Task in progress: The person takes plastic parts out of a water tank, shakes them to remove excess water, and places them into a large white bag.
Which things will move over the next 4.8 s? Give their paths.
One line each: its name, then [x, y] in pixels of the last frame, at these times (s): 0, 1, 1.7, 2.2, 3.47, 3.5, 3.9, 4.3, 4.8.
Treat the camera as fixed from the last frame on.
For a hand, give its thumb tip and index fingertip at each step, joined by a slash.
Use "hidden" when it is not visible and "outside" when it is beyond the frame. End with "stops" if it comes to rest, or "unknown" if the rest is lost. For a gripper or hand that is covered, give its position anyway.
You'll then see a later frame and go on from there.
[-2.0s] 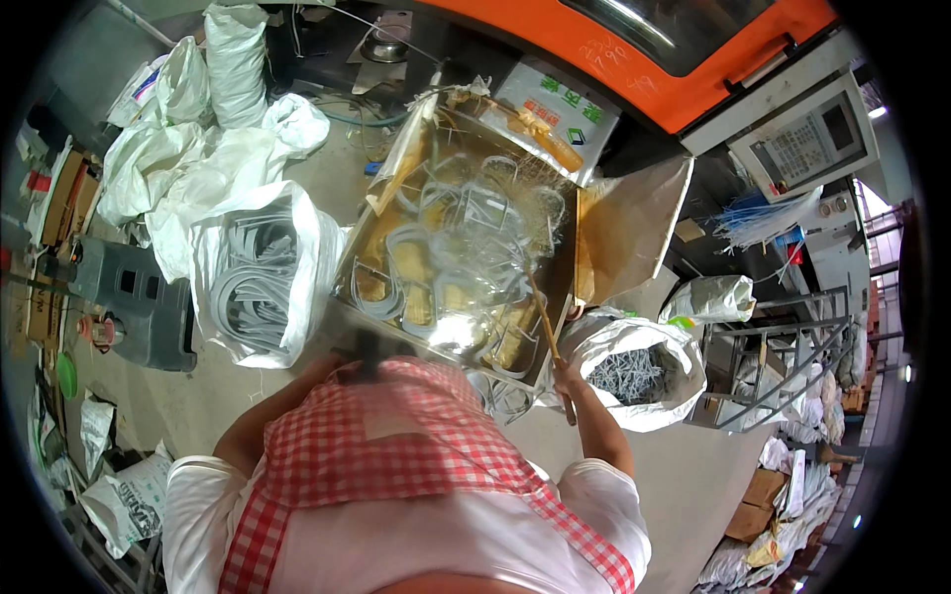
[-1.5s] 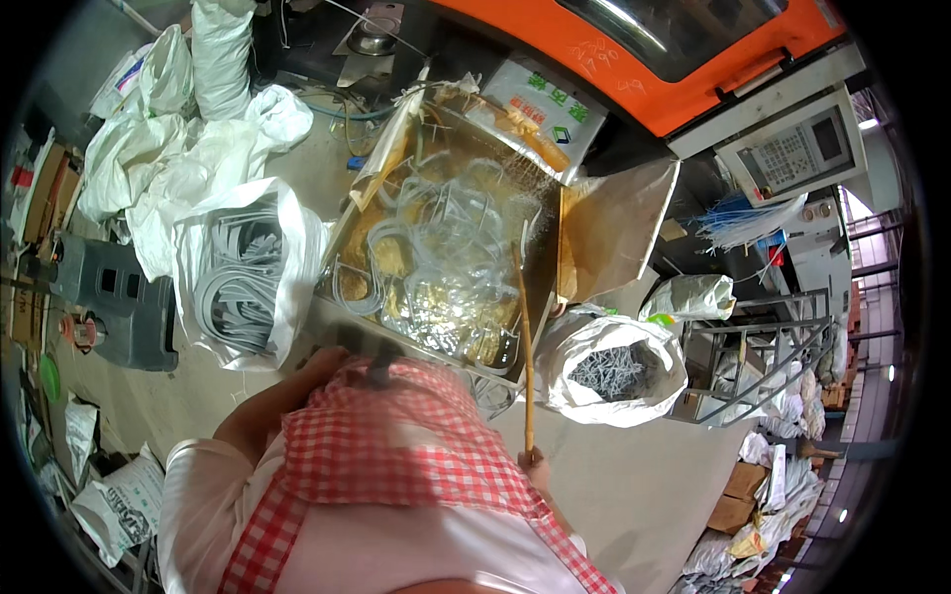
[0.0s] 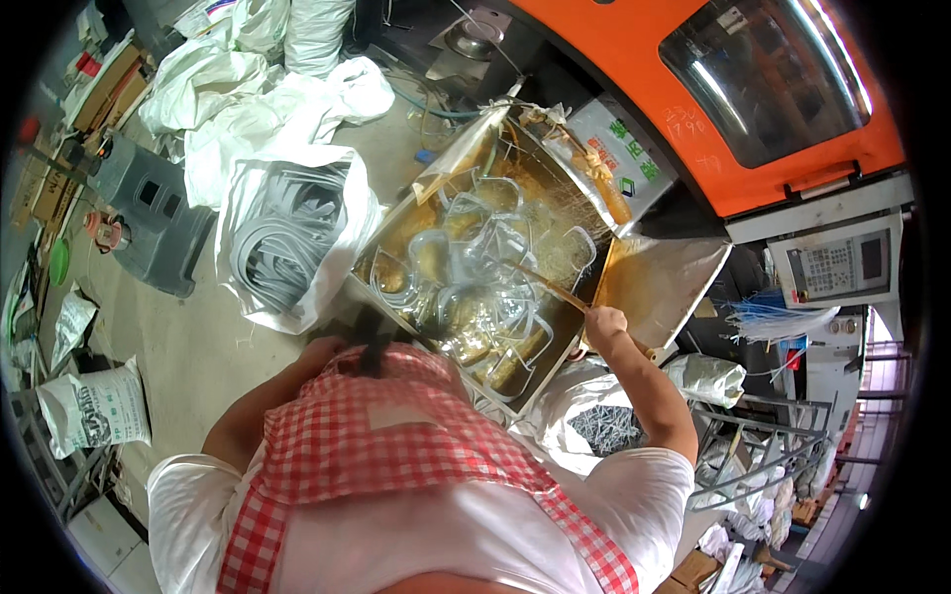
long wooden stick: [562, 293] [621, 318] [530, 293] [527, 326] [553, 317] [553, 318] [600, 340] [528, 318] [567, 361]
left hand: [343, 352]/[345, 350] [374, 346]/[368, 340] [351, 353]/[343, 348] [370, 348]/[363, 339] [347, 353]/[348, 345] [349, 352]/[349, 345] [359, 352]/[356, 342] [350, 351]/[348, 339] [362, 352]/[359, 344]
right hand: [591, 321]/[592, 321] [675, 376]/[676, 369] [547, 318]/[548, 317] [564, 381]/[561, 368] [566, 358]/[569, 359] [566, 364]/[569, 364] [619, 411]/[620, 403] [540, 359]/[544, 359] [587, 426]/[588, 420]

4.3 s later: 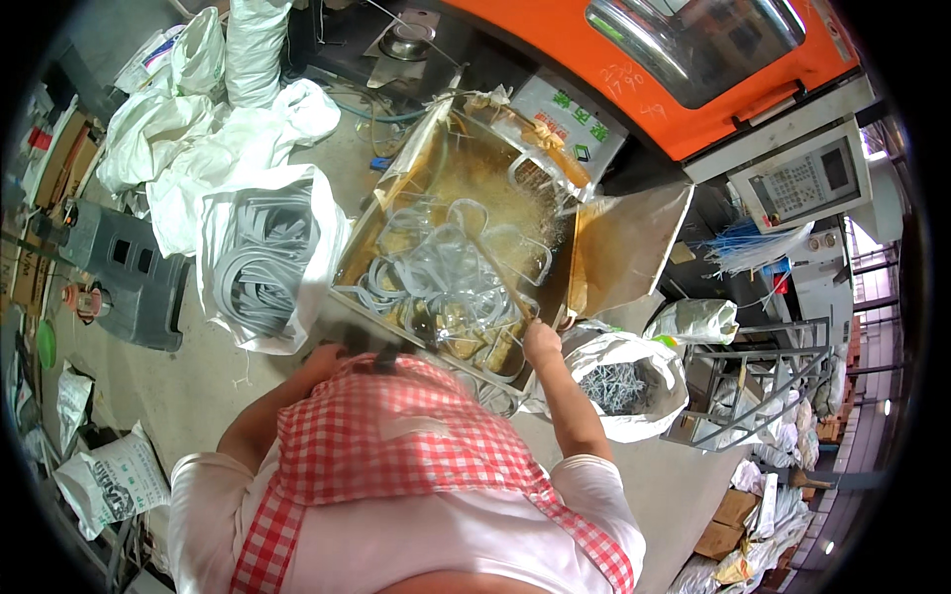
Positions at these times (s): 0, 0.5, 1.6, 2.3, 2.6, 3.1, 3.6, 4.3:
long wooden stick: [513, 294] [560, 326] [559, 307] [534, 349] [507, 378] [536, 464] [593, 435] [588, 428]
left hand: [348, 362]/[344, 352] [360, 361]/[355, 354] [352, 360]/[348, 356] [359, 356]/[357, 349] [353, 366]/[350, 362] [354, 379]/[352, 375] [371, 400]/[363, 395] [383, 412]/[381, 403]
right hand: [533, 331]/[536, 330] [594, 383]/[592, 378] [575, 353]/[575, 347] [521, 447]/[526, 452] [466, 497]/[466, 507] [441, 534]/[434, 542] [564, 460]/[565, 467] [565, 440]/[569, 442]

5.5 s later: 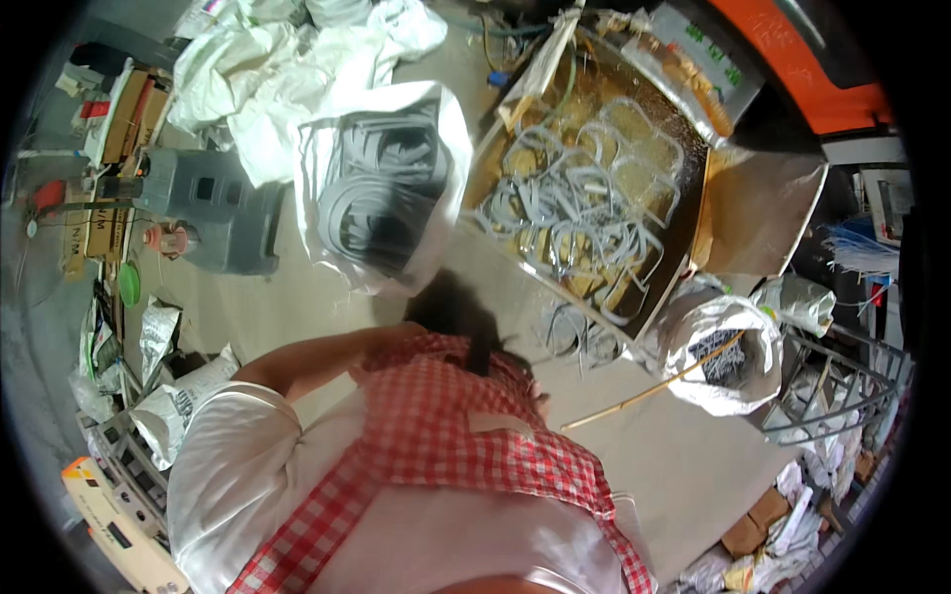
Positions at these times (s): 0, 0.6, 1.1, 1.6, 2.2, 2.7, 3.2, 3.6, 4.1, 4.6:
left hand: [431, 349]/[433, 356] [430, 341]/[426, 331] [494, 274]/[498, 267] [512, 273]/[516, 268] [511, 259]/[510, 256] [544, 266]/[539, 261] [540, 254]/[542, 249] [541, 235]/[541, 228] [524, 190]/[540, 194] [544, 218]/[550, 212]
right hand: [525, 384]/[523, 386] [527, 408]/[512, 416] [488, 368]/[484, 374] [499, 352]/[499, 353] [569, 315]/[571, 311] [549, 255]/[556, 248] [516, 195]/[539, 178] [547, 208]/[561, 195] [540, 232]/[554, 220] [553, 215]/[559, 208]

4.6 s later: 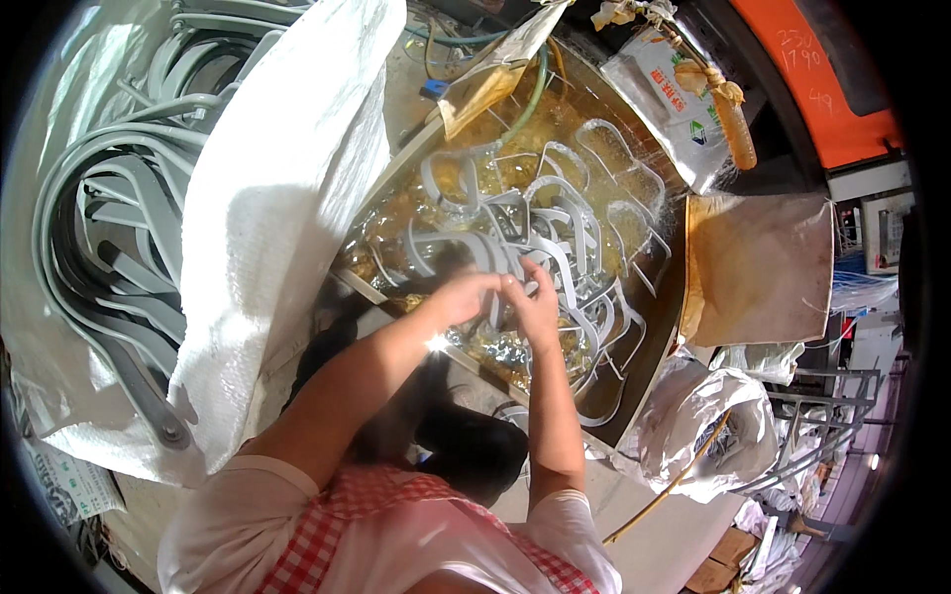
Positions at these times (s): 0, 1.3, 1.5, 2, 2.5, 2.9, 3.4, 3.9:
bunch of curved grey plastic handles: [487, 258] [482, 261] [495, 264] [461, 257] [498, 278] [496, 273] [471, 253] [532, 243]
left hand: [504, 278]/[511, 268] [513, 286]/[519, 269] [522, 288]/[528, 290] [468, 307]/[474, 282] [490, 262]/[508, 237] [457, 227]/[457, 232] [478, 278]/[485, 271] [545, 355]/[551, 319]
right hand: [518, 273]/[525, 262] [567, 291]/[605, 266] [496, 305]/[525, 264] [592, 283]/[589, 286] [483, 300]/[522, 267] [481, 306]/[527, 289] [504, 292]/[506, 289] [548, 287]/[568, 284]

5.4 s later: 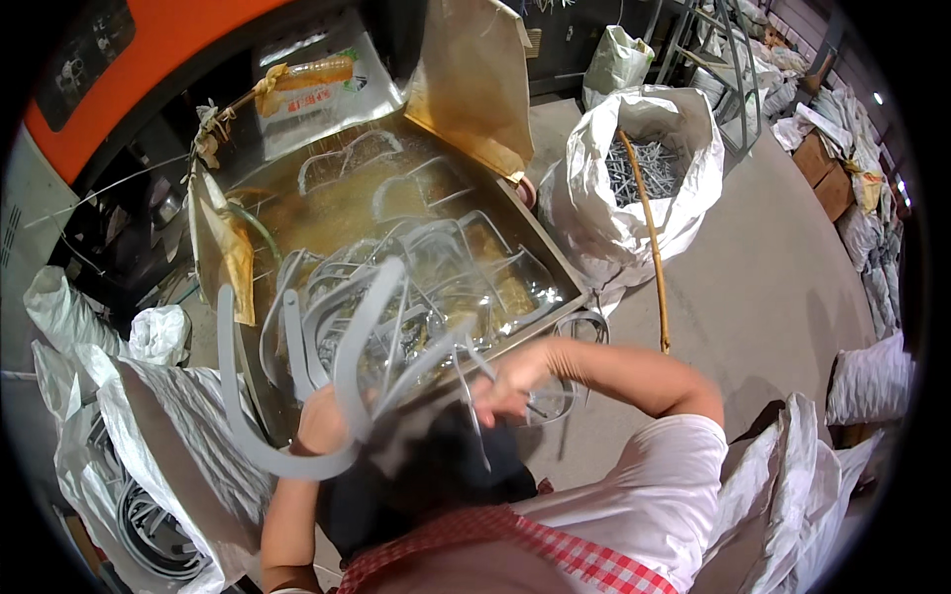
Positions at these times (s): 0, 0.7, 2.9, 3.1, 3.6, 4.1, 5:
bunch of curved grey plastic handles: [339, 389] [332, 347] [219, 468] [209, 453] [157, 356] [145, 336] [56, 448]
large white woven bag: [156, 468] [156, 468] [156, 468] [156, 468] [156, 468] [156, 468] [189, 459]
left hand: [366, 409]/[367, 401] [383, 391]/[372, 368] [136, 471]/[180, 465] [124, 436]/[178, 435] [178, 434]/[105, 394] [147, 405]/[108, 379] unknown
right hand: [474, 409]/[491, 426] [659, 155]/[686, 114] [255, 427]/[195, 356] [254, 437]/[207, 370] [224, 377]/[222, 304] [216, 398]/[209, 264] [102, 344]/[97, 310]

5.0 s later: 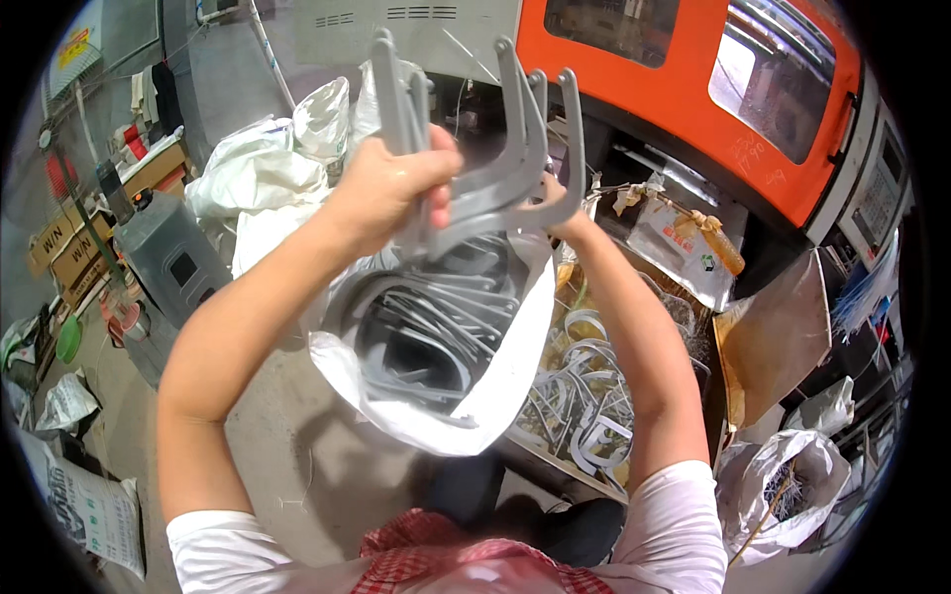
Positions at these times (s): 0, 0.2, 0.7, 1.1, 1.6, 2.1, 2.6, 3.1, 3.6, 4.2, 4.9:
bunch of curved grey plastic handles: [473, 186] [468, 209] [459, 234] [451, 246] [433, 241] [430, 227] [430, 227] [430, 227] [430, 227] [430, 227] hidden
large white woven bag: [438, 327] [430, 313] [432, 313] [436, 308] [431, 307] [421, 323] stops
left hand: [454, 157]/[446, 156] [467, 224]/[460, 211] [467, 284]/[460, 241] [443, 269]/[446, 241] [456, 307]/[444, 267] [510, 336]/[497, 295] [595, 453]/[595, 454] [577, 412]/[580, 413] [576, 403]/[579, 403] [588, 412]/[589, 414] [578, 412]/[581, 414]
right hand: [515, 204]/[525, 183] [530, 180]/[534, 183] [530, 171]/[531, 179] [542, 170]/[537, 177] [537, 167]/[536, 174] [561, 403]/[562, 403] [574, 459]/[576, 452] [536, 395]/[535, 387] [511, 373]/[516, 357] [557, 422]/[562, 417] [537, 391]/[525, 389]

